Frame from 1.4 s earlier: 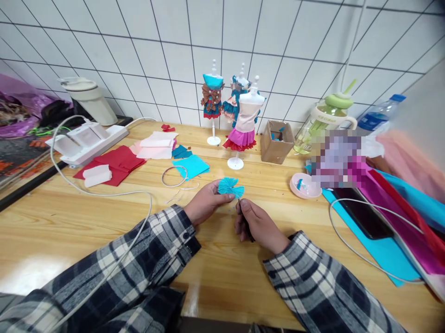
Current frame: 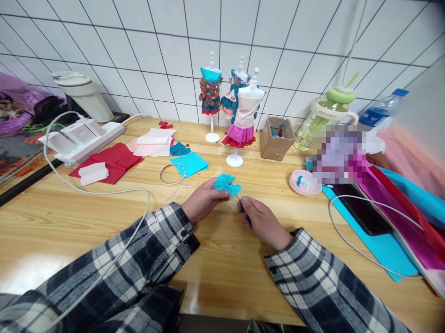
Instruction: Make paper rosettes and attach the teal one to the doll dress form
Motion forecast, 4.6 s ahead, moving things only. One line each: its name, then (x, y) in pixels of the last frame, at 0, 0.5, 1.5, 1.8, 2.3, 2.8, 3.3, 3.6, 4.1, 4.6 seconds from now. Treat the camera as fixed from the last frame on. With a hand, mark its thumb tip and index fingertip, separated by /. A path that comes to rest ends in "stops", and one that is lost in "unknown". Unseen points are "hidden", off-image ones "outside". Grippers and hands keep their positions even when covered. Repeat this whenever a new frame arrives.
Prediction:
teal pleated paper rosette: (227, 184) (229, 188) (230, 188) (230, 188) (233, 189) (235, 190) (229, 181) stops
small black thread snips: (242, 205) (240, 210) (239, 207) (245, 203) (255, 198) (257, 197) (238, 228) (238, 226) (239, 227) (240, 204)
left hand: (233, 194)/(233, 182) (233, 198)/(233, 188) (234, 198)/(234, 189) (235, 198)/(236, 188) (241, 202)/(242, 189) (240, 201)/(242, 190) (235, 192)/(236, 181) (237, 194)/(238, 184) (237, 195)/(238, 186) (234, 193)/(236, 183)

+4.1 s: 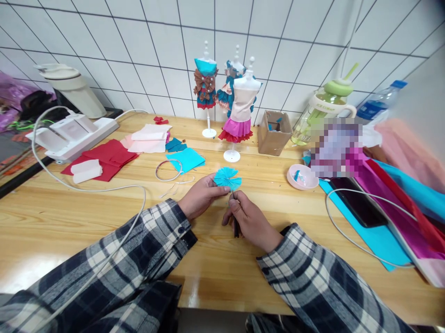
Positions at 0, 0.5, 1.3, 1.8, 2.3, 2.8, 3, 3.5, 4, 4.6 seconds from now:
teal pleated paper rosette: (227, 179) (225, 177) (228, 181) (227, 181) (226, 178) (229, 179) (228, 179) (227, 179) (228, 182) (233, 185)
small black thread snips: (236, 222) (237, 199) (236, 201) (237, 202) (240, 220) (239, 220) (239, 220) (241, 219) (252, 194) (252, 193)
left hand: (233, 190)/(235, 181) (231, 188)/(233, 178) (232, 192)/(235, 182) (232, 193)/(235, 182) (233, 189)/(234, 178) (235, 191)/(235, 182) (235, 191)/(235, 182) (233, 191)/(234, 181) (231, 193)/(235, 184) (238, 198)/(241, 190)
right hand: (229, 199)/(229, 207) (240, 194)/(236, 206) (235, 196)/(237, 208) (235, 195)/(239, 208) (232, 197)/(234, 208) (231, 196)/(230, 204) (231, 197)/(230, 204) (232, 197)/(233, 208) (236, 194)/(237, 199) (237, 196)/(237, 199)

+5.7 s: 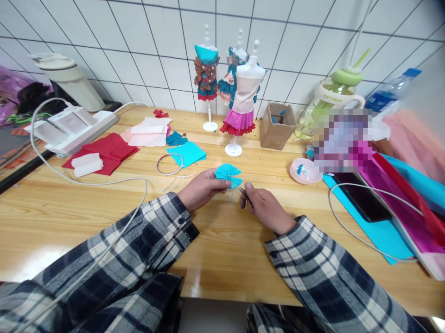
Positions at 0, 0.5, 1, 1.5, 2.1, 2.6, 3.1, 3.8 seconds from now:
small black thread snips: (245, 196) (240, 195) (240, 198) (240, 198) (241, 209) (240, 205) (235, 195) (240, 195)
right hand: (246, 182)/(241, 207) (240, 187)/(239, 211) (238, 189)/(244, 210) (237, 189)/(246, 210) (238, 191)/(234, 206) (237, 191)/(236, 207) (236, 193)/(238, 209) (241, 186)/(242, 207)

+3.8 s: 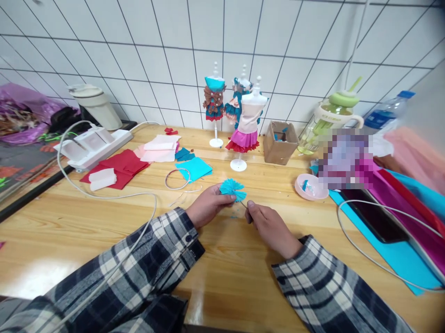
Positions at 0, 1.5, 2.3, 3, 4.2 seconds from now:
small black thread snips: (248, 211) (247, 210) (259, 203) (262, 201) (243, 226)
left hand: (240, 199)/(239, 193) (242, 200)/(241, 194) (242, 202)/(242, 196) (247, 207)/(245, 200) (238, 195)/(236, 193)
right hand: (248, 202)/(250, 224) (245, 201)/(249, 222) (246, 203)/(246, 204) (248, 204)/(249, 209) (236, 211)/(237, 217)

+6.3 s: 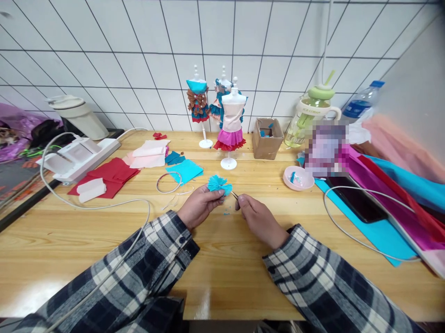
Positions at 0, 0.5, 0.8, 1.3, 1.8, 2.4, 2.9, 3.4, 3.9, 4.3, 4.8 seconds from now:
small black thread snips: (236, 199) (234, 204) (233, 205) (235, 204) (233, 204) (233, 204) (239, 220) (240, 222) (236, 203) stops
right hand: (240, 197)/(238, 210) (234, 201)/(239, 214) (233, 202)/(239, 215) (235, 201)/(241, 215) (234, 202)/(240, 216) (234, 202)/(243, 215) (233, 203)/(233, 217) (232, 203)/(234, 217) (237, 200)/(239, 215) stops

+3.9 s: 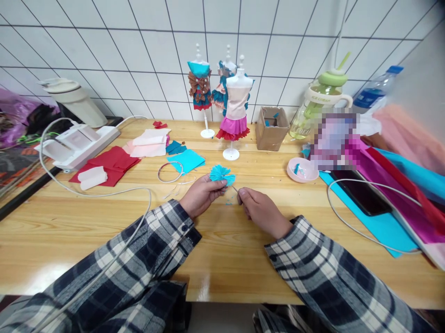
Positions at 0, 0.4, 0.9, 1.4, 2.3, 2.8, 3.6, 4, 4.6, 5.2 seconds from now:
teal pleated paper rosette: (222, 176) (225, 178) (225, 178) (224, 176) (225, 178) (230, 184) (222, 173) stops
small black thread snips: (238, 193) (237, 194) (237, 194) (236, 194) (252, 189) (257, 185) (239, 212) stops
left hand: (229, 182)/(228, 178) (231, 185)/(230, 182) (231, 186)/(230, 184) (230, 185)/(230, 181) (232, 185)/(231, 183) (235, 190)/(238, 188) (229, 181)/(230, 179) stops
right hand: (239, 190)/(241, 205) (239, 190)/(241, 204) (238, 191)/(242, 204) (238, 191)/(244, 205) (241, 194)/(239, 192) (243, 186)/(243, 191) (234, 193)/(232, 203) stops

